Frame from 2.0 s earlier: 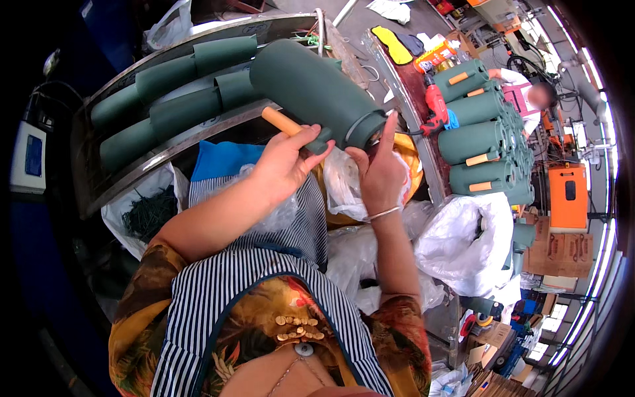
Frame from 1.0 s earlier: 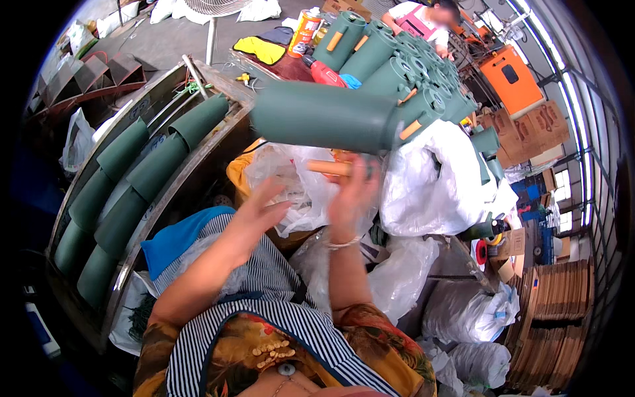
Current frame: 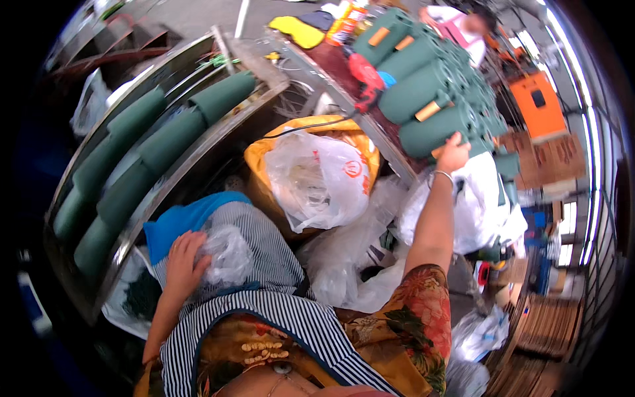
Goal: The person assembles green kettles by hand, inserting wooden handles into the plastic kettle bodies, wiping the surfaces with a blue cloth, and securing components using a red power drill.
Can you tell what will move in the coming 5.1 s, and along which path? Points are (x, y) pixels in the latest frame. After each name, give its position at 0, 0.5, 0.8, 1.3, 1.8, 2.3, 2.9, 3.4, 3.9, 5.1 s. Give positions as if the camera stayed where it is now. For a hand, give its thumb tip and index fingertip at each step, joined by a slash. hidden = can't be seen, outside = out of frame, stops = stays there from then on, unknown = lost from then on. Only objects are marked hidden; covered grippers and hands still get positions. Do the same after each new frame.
green kettle with wooden handle: (437, 132) hidden hidden hidden hidden (445, 151) stops
green plastic kettle body: hidden (133, 366) (137, 351) (154, 345) (134, 355) (121, 310) (118, 315) (150, 93) (203, 69) (202, 72)
green plastic kettle body: (137, 114) (137, 114) (137, 114) (137, 114) (137, 114) (137, 114) (137, 114) (137, 114) (137, 114) (184, 139)
clear plastic bag with food: (222, 256) (235, 285) (228, 294) (232, 296) (216, 284) (216, 284) (216, 284) (216, 284) (218, 249) (212, 263)
left hand: (207, 260)/(203, 239) (218, 298)/(211, 278) (154, 343)/(149, 346) (147, 337)/(143, 342) (151, 396)/(148, 390) (121, 321)/(123, 308) (120, 329)/(122, 315) (125, 116)/(127, 115) (188, 75)/(180, 78) (184, 142)/(177, 132)
right hand: (452, 132)/(460, 138) (236, 277)/(212, 259) (241, 293)/(218, 290) (203, 286)/(225, 280) (144, 328)/(124, 321) (148, 320)/(127, 309) (136, 317)/(114, 315) (196, 230)/(190, 216) (216, 221)/(207, 207) (242, 225)/(237, 207)

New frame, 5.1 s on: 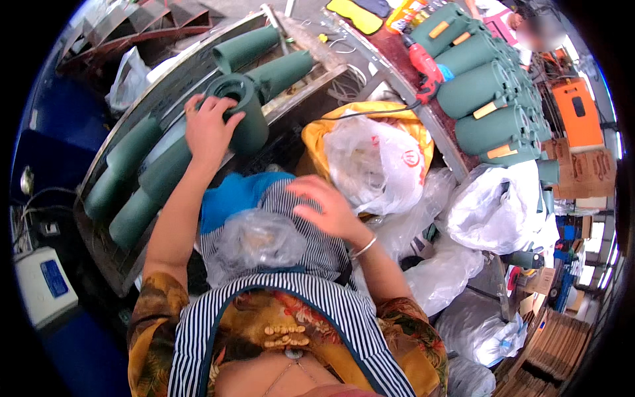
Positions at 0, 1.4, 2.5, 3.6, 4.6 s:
green plastic kettle body: (240, 112) (253, 104) (209, 108) (241, 142) (272, 146)
blue cloth: (446, 72) (330, 66) (249, 138) (404, 53) (404, 53)
left hand: (239, 115)/(232, 105) (236, 111)/(229, 95) (170, 155)/(189, 146) (197, 118)/(197, 111) (242, 133)/(237, 125)
right hand: (303, 202)/(298, 183) (346, 69)/(353, 46) (259, 101)/(238, 98) (411, 110)/(402, 103) (388, 122)/(392, 113)

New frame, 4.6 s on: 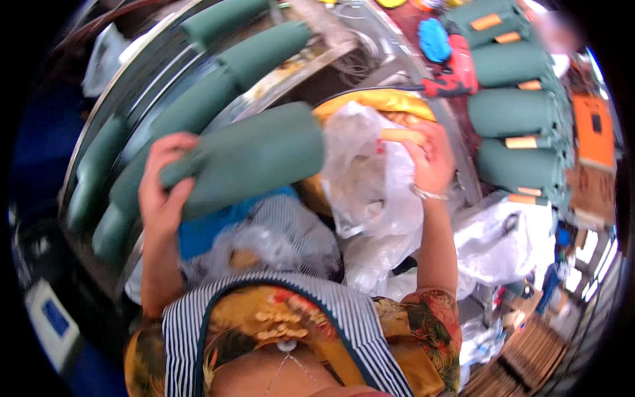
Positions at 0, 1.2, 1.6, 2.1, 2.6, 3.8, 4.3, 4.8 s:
green plastic kettle body: (248, 159) (273, 222) (250, 210) (266, 218) (299, 278) (332, 260) (215, 161) (235, 146)
wooden handle: (402, 136) (227, 234) (183, 221) (212, 208) (234, 261) (309, 293) (153, 158) (184, 187)
round green kettle base cap: hidden hidden hidden (418, 245) (388, 239) (387, 259) (260, 89) (247, 75)
green kettle lid: hidden hidden hidden hidden hidden hidden (507, 222) (514, 209)
left hand: (196, 179)/(191, 161) (210, 250)/(210, 229) (186, 245)/(176, 216) (203, 239)/(193, 213) (214, 295)/(199, 259) (278, 302)/(281, 296) (151, 186)/(167, 172) (183, 204)/(198, 182)
right hand: (402, 141)/(410, 130) (410, 246)/(409, 245) (404, 220)/(402, 222) (413, 248)/(423, 247) (400, 264)/(401, 225) (426, 198)/(417, 184) (508, 231)/(512, 230) (505, 206)/(516, 208)

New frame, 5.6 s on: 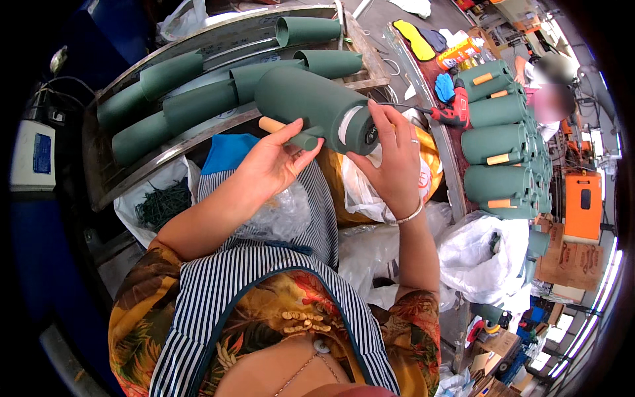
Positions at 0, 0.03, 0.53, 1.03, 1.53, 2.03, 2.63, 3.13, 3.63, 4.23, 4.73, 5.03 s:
green plastic kettle body: (313, 104) (312, 104) (295, 92) (306, 87) (443, 127) (485, 157) (489, 148) stops
wooden handle: (275, 126) (274, 125) (272, 123) (284, 132) (412, 164) (483, 184) (497, 171) stops
green kettle lid: (361, 130) (360, 129) (353, 116) (421, 153) (478, 193) (518, 156) (525, 141) hidden hidden hidden hidden hidden
clear plastic bag with food: (276, 213) (276, 213) (276, 213) (276, 213) (276, 213) (276, 213) (270, 204) (285, 212) (314, 267) (350, 363) (357, 368) (359, 371)
left hand: (298, 121)/(307, 122) (297, 120)/(306, 121) (299, 118)/(303, 119) (317, 142)/(307, 136) (397, 172)/(400, 157) (287, 114)/(288, 153) (245, 178)/(246, 162) (278, 214)/(279, 187) (280, 280)/(320, 252) (293, 358)/(318, 363) (284, 386)/(308, 380) (276, 396)/(306, 392)
right hand: (360, 152)/(364, 111) (363, 152)/(363, 112) (346, 128)/(372, 110) (365, 135)/(352, 140) (436, 177)/(435, 168) (504, 165)/(497, 174) (509, 156)/(508, 168) (304, 207)/(310, 183) (355, 230)/(361, 203) (384, 324)/(385, 308) (359, 329)/(369, 310) (344, 334)/(361, 320)

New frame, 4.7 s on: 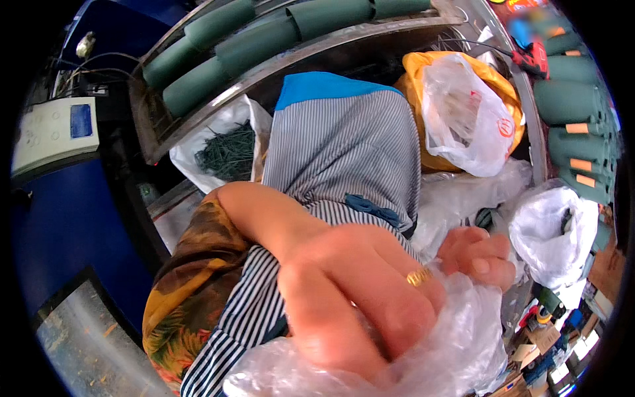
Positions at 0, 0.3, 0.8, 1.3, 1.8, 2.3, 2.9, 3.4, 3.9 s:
clear plastic bag with food: (437, 347) (438, 352) (439, 386) outside (476, 321) (472, 250) (467, 273) (364, 157) (384, 152)
white plastic bag with red logo: (466, 114) (466, 114) (466, 114) (466, 114) (466, 114) (466, 114) (466, 114) (466, 114) (489, 120)
left hand: (352, 381)/(388, 374) (335, 390)/(377, 384) outside outside (425, 375)/(417, 358) (461, 298)/(429, 284) (437, 356)/(440, 340) (328, 148)/(338, 134) (393, 108)/(409, 86)
right hand: (448, 295)/(469, 271) (430, 299)/(457, 284) (437, 330)/(452, 304) (436, 344)/(457, 315) (463, 261)/(477, 217) (456, 203)/(460, 159) (450, 223)/(448, 181) (398, 186)/(393, 165) (465, 124)/(472, 122)

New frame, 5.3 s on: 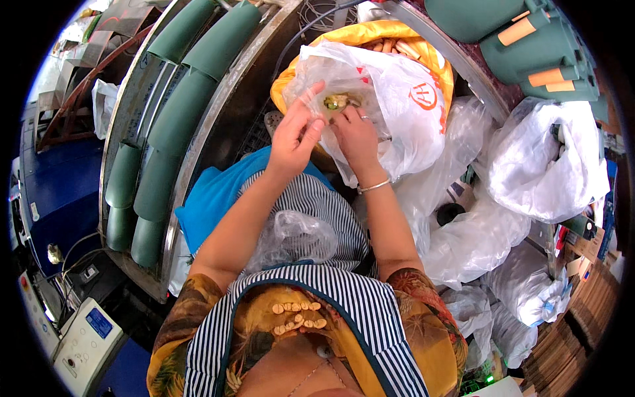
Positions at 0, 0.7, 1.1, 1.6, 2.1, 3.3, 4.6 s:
clear plastic bag with food: (293, 241) (293, 241) (293, 241) (293, 241) (293, 241) (293, 241) (267, 259)
white plastic bag with red logo: (369, 107) (361, 104) (359, 105) (362, 106) (355, 100) (363, 103) (243, 246)
metal spoon: hidden hidden (349, 109) (358, 116) (388, 113) (414, 250) hidden
pale piece of food: (337, 101) (337, 101) (328, 106) (333, 104) (351, 101) hidden hidden
left hand: (318, 122)/(322, 123) (320, 130)/(323, 132) (320, 130)/(322, 131) (316, 132)/(319, 132) (295, 120)/(305, 124) (298, 127)/(302, 129) (246, 292)/(246, 294)
right hand: (335, 125)/(338, 117) (359, 106)/(361, 103) (354, 112)/(354, 109) (387, 119)/(374, 119) (454, 117)/(433, 120) (531, 102)/(509, 137) (271, 286)/(258, 260)

